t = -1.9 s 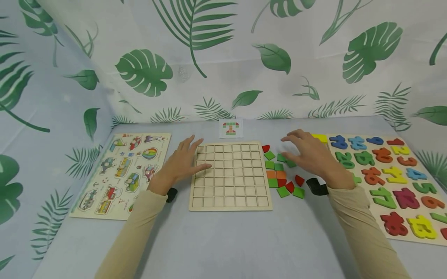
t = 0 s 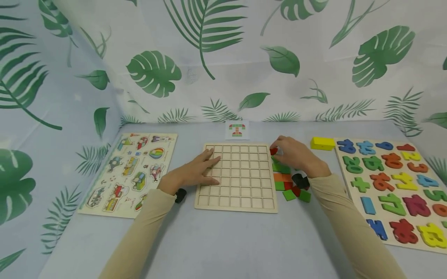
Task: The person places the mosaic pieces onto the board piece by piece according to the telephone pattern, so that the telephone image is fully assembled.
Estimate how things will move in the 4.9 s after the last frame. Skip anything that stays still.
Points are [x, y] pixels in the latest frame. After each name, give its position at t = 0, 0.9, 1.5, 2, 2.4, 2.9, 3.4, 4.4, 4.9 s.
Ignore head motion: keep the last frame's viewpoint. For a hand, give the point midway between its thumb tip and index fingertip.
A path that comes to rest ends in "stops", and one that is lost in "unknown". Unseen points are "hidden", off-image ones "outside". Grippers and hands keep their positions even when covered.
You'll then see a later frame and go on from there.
red quarter-circle tile: [274, 151] [275, 151] [277, 149] [277, 149] [277, 149] [279, 152] [283, 150] [268, 149] [265, 148]
right hand: [279, 153] [280, 152] [281, 151] [280, 152] [281, 152] [284, 154] [287, 152] [275, 152] [271, 152]

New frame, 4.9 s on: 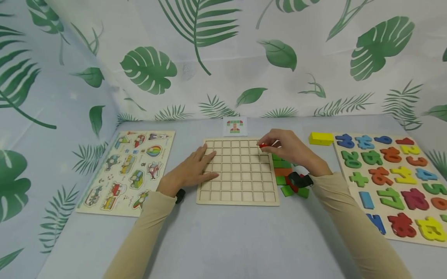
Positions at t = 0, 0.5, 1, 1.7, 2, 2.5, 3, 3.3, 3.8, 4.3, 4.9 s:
red quarter-circle tile: [263, 145] [261, 146] [255, 148] stops
right hand: [268, 148] [267, 148] [261, 147] [260, 149] [259, 149] [258, 149] [259, 151] [268, 147] [293, 148] [293, 156] [291, 156]

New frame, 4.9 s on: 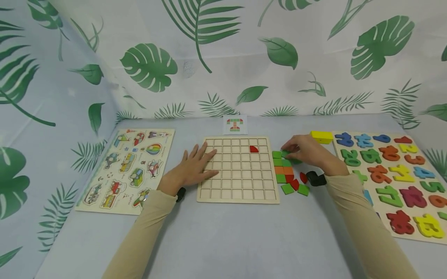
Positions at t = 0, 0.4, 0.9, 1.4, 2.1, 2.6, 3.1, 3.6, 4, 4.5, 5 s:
green square tile: [286, 154] [286, 154] [287, 154] [275, 145] [248, 145] [245, 148] stops
right hand: [291, 154] [292, 155] [293, 155] [281, 145] [255, 144] [251, 146] [251, 147] [251, 147] [250, 149] [256, 147] [290, 156]

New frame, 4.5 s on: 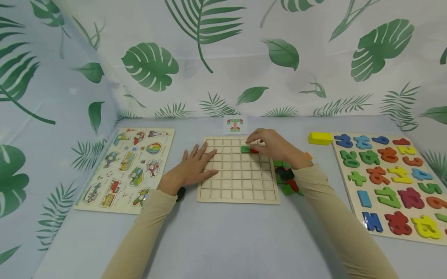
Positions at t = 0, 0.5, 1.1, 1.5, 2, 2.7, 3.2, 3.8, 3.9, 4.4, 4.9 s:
green square tile: [297, 162] [297, 162] [298, 161] [295, 163] [295, 162] [294, 161] [287, 149] [250, 140] [246, 141] [238, 147] [237, 150]
right hand: [256, 147] [290, 156] [303, 163] [302, 164] [301, 164] [300, 163] [293, 150] [256, 140] [252, 142] [244, 147] [242, 149]

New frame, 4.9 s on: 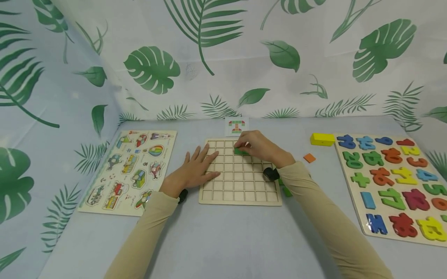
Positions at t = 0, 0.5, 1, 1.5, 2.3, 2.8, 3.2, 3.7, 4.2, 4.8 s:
right hand: [244, 150] [244, 150] [243, 151] [244, 152] [276, 147] [300, 163] [296, 166] stops

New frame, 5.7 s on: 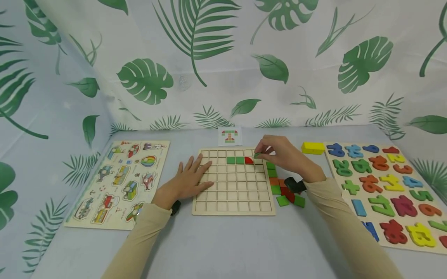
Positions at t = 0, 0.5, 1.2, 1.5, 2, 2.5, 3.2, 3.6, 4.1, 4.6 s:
green square tile: [258, 155] [230, 151] [223, 157] stops
right hand: [264, 157] [236, 151] [229, 156] [228, 156] [228, 159] [228, 159] [227, 160] [228, 162] [252, 157] [290, 165]

